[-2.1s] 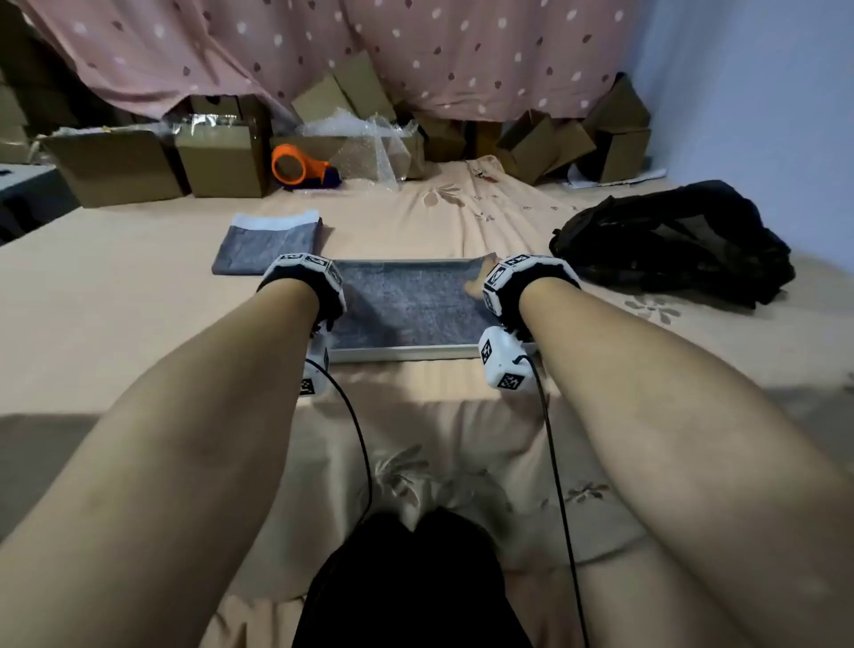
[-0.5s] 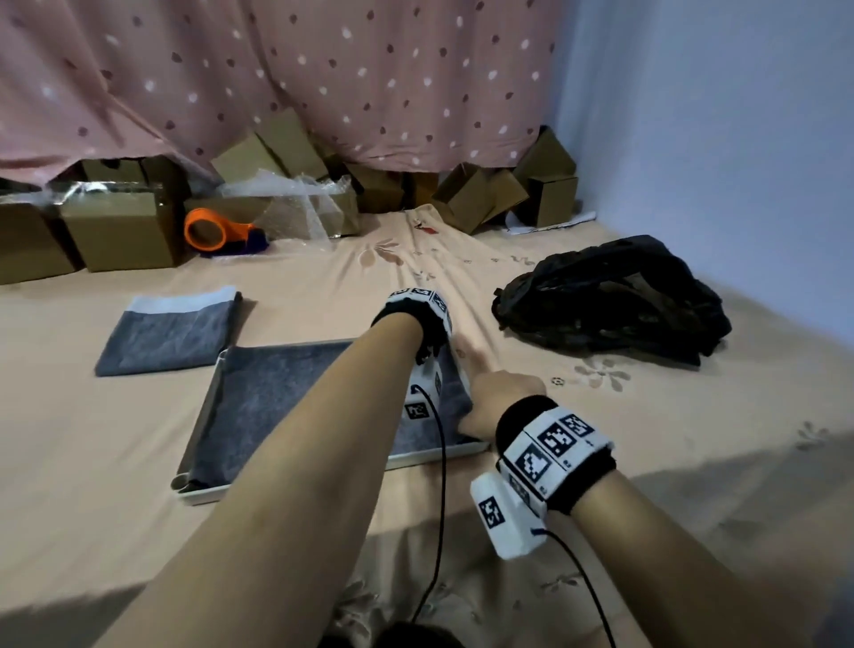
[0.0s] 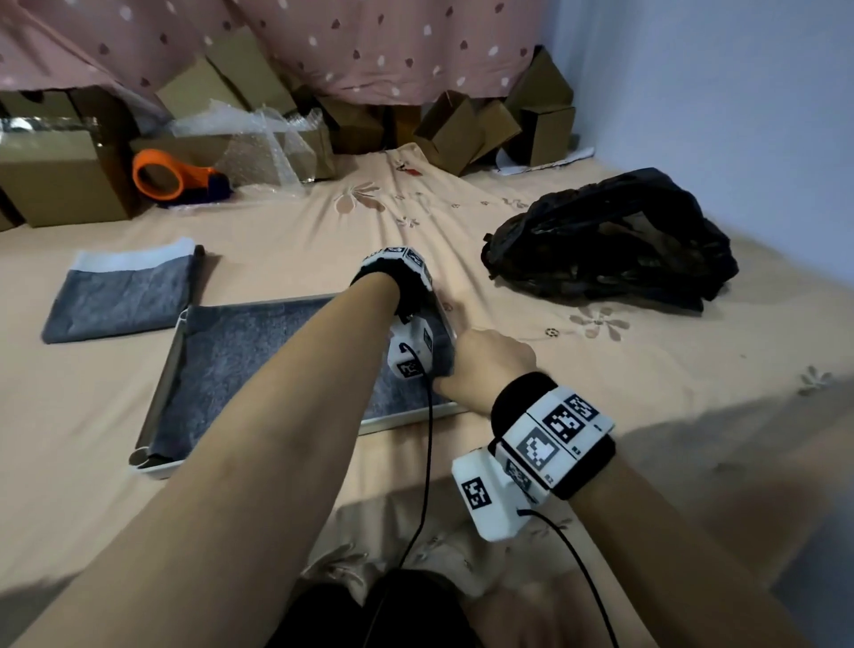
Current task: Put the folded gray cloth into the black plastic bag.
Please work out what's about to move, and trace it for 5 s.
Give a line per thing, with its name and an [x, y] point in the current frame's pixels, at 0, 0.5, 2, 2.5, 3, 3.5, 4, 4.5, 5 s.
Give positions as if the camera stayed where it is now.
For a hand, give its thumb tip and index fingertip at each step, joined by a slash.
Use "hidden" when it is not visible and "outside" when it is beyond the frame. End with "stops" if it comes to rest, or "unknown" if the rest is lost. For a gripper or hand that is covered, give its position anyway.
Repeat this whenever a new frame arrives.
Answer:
gray cloth with white border: [274, 350] [345, 375] [326, 384] [327, 367] [310, 341] [307, 341] [293, 365] [281, 351] [287, 357]
left hand: [415, 292]/[412, 291] [379, 268]/[368, 277] unknown
right hand: [436, 376]/[453, 367] [393, 371]/[411, 378] [342, 291]/[320, 297] [362, 298]/[350, 305] [353, 351]/[336, 360] [347, 370]/[319, 386] [342, 364]/[344, 384] [121, 449]/[170, 439] [139, 448]/[169, 447]

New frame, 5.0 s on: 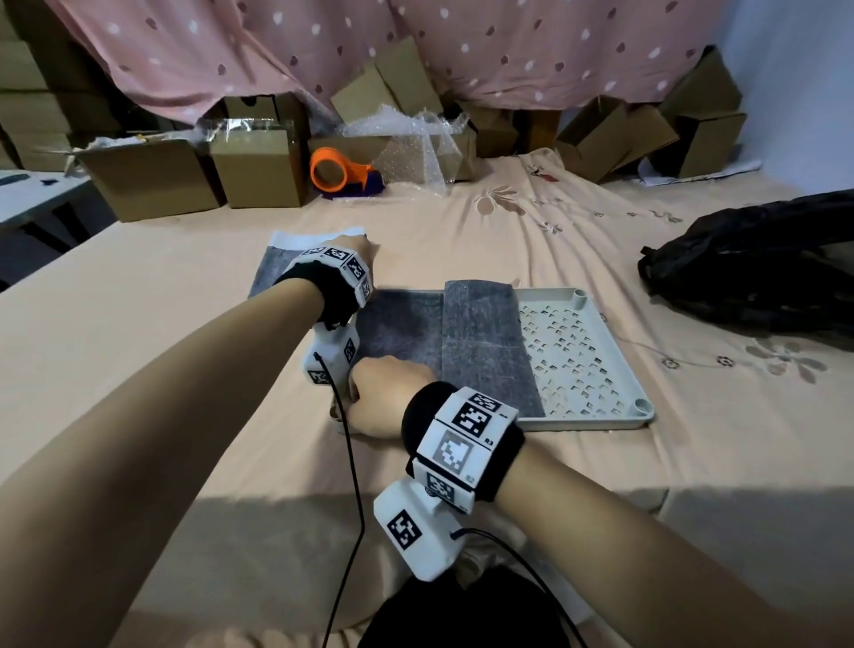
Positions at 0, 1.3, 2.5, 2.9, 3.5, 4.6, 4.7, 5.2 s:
gray cloth with white border: [447, 345] [490, 374] [480, 350] [475, 339] [478, 340] [481, 348] [480, 347] [478, 336]
left hand: [365, 297]/[357, 281] [508, 287]/[500, 297] [442, 297]/[452, 306] [440, 339]/[451, 349] [455, 383]/[469, 396] [454, 321]/[433, 320] [455, 322]/[432, 321] [445, 310]/[441, 316]
right hand: [337, 403]/[364, 407] [521, 389]/[558, 410] [532, 310]/[513, 308] [523, 350]/[496, 348] [516, 382]/[491, 398] [498, 331]/[519, 328] [497, 330]/[518, 328] [516, 318]/[521, 319]

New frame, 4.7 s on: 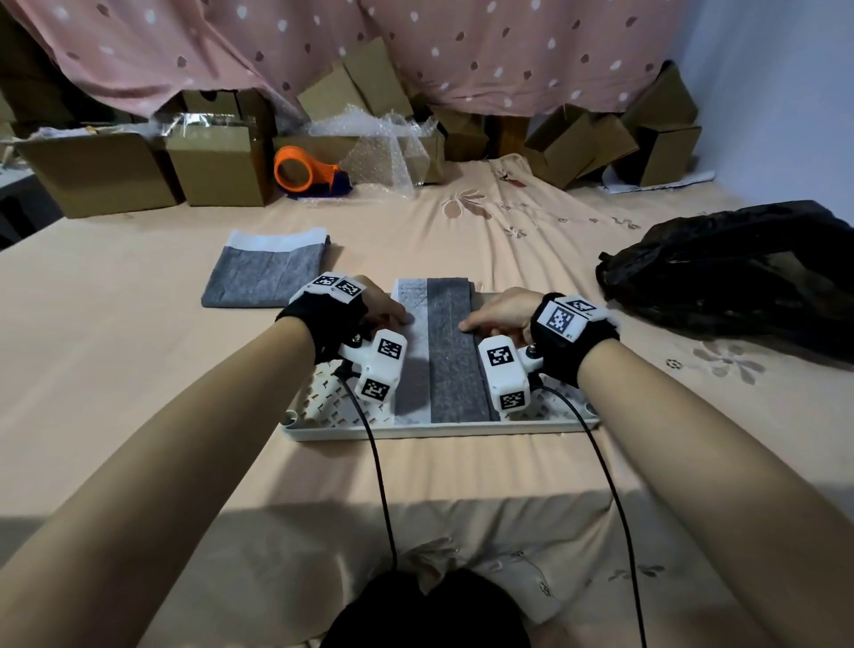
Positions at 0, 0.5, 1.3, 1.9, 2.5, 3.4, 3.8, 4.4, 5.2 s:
gray cloth with white border: [440, 350] [437, 340] [440, 363] [443, 367] [432, 381] [437, 373] [442, 371] [439, 328] [497, 313]
left hand: [415, 325]/[391, 325] [404, 313]/[399, 320] [402, 344]/[414, 343] [409, 371]/[401, 352] [420, 378]/[405, 362] [427, 378]/[425, 387] [399, 334]/[386, 365] [414, 336]/[417, 335] [471, 306]/[471, 303]
right hand: [457, 333]/[477, 332] [475, 322]/[480, 323] [470, 346]/[466, 330] [476, 378]/[461, 334] [448, 339]/[438, 352] [456, 365]/[450, 383] [471, 378]/[491, 374] [467, 337]/[461, 328] [524, 317]/[530, 314]

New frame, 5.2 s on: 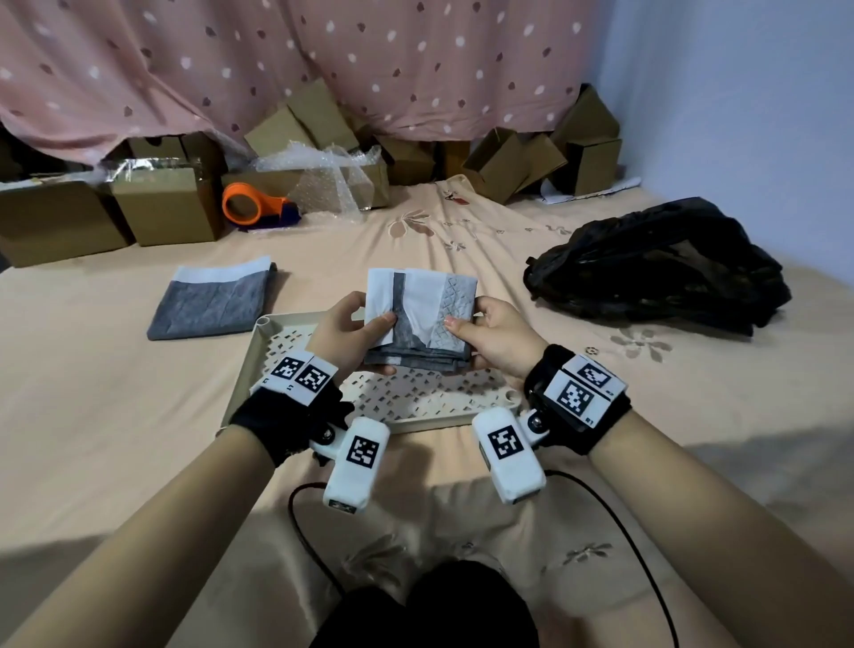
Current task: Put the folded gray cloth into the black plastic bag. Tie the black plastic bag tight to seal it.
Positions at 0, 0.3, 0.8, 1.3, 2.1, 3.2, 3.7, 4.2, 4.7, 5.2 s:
gray cloth with white border: [419, 318] [483, 319] [609, 328] [664, 299] [679, 264] [638, 287] [638, 287] hidden hidden hidden
black plastic bag: [657, 265] [657, 265] [657, 265] [657, 265] [657, 265] [657, 265] [644, 255] [681, 244] [726, 261] [689, 258]
left hand: [392, 313]/[391, 310] [461, 311]/[461, 310] [589, 317]/[585, 308] [643, 293]/[642, 308] [650, 261]/[668, 275] [535, 250]/[536, 224] [535, 257]/[532, 256] [540, 180]/[526, 177] [698, 183]/[704, 192] [700, 299]/[716, 312]
right hand: [443, 319]/[446, 315] [512, 321]/[505, 315] [636, 334]/[633, 324] [689, 300]/[682, 325] [714, 254]/[724, 268] [752, 280]/[772, 264] [756, 284]/[761, 292] outside [815, 159]/[839, 184] [704, 290]/[697, 294]

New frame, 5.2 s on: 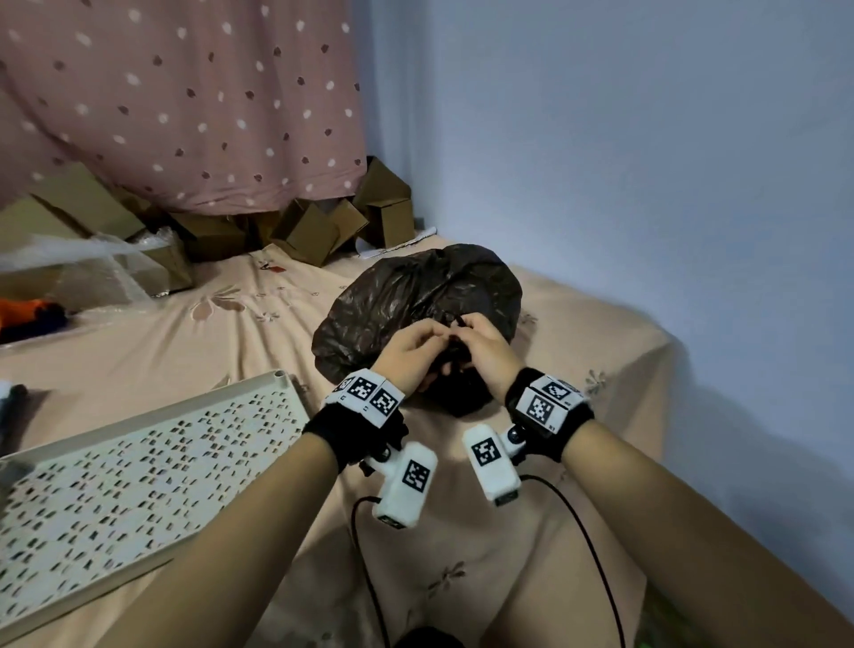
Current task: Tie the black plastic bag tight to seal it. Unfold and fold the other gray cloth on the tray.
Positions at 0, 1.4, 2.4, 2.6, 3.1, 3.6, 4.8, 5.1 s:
gray cloth with white border: [11, 412] [11, 412] [11, 412] [11, 412] [11, 412] [11, 412] outside outside
left hand: [444, 333]/[453, 341] [416, 363]/[427, 351] [324, 301]/[325, 300] [321, 312]/[322, 316] [303, 301]/[311, 318] [206, 354]/[213, 377] outside outside
right hand: [450, 324]/[445, 329] [445, 335]/[431, 350] [531, 322]/[524, 331] [548, 331]/[544, 341] [519, 302]/[526, 314] [313, 355]/[320, 362] outside outside

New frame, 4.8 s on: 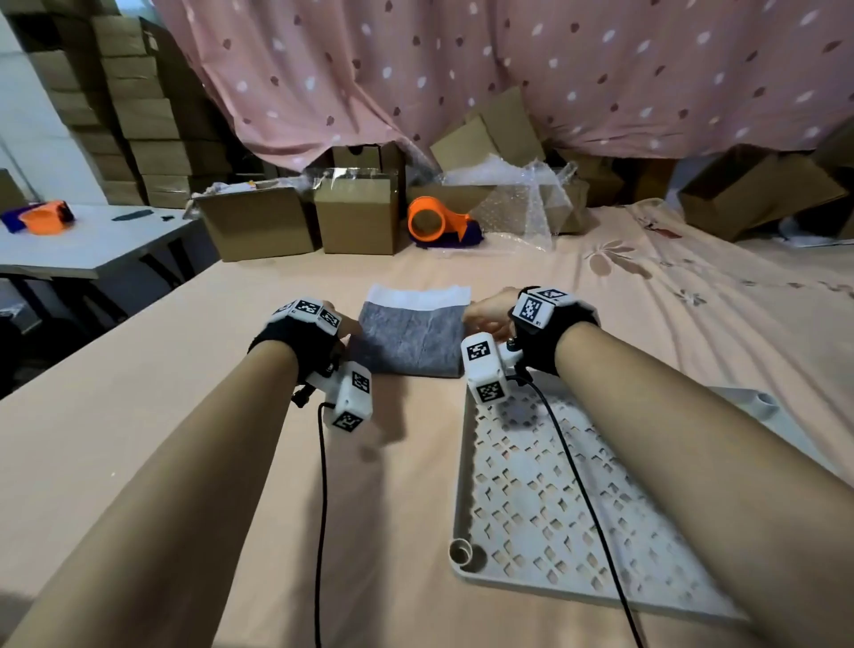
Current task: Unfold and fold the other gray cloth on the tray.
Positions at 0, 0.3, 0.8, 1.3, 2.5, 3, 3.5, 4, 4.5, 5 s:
gray cloth with white border: [411, 331] [411, 333] [426, 294] [551, 307] [636, 415] [683, 481] [671, 496] [642, 512] [634, 508] [623, 492]
left hand: [356, 352]/[350, 336] [380, 341]/[348, 354] [388, 306]/[378, 313] [516, 333]/[495, 340] [580, 437]/[581, 435] [522, 502]/[608, 525] [567, 454]/[575, 455] [589, 437]/[587, 443] [588, 355]/[592, 363] [554, 279]/[563, 289]
right hand: [463, 327]/[475, 330] [459, 328]/[470, 329] [470, 308]/[471, 302] [623, 327]/[623, 317] [725, 422]/[731, 411] outside/[818, 545] [783, 460]/[789, 476] [706, 437]/[728, 450] [716, 354]/[740, 374] [724, 274]/[670, 299]

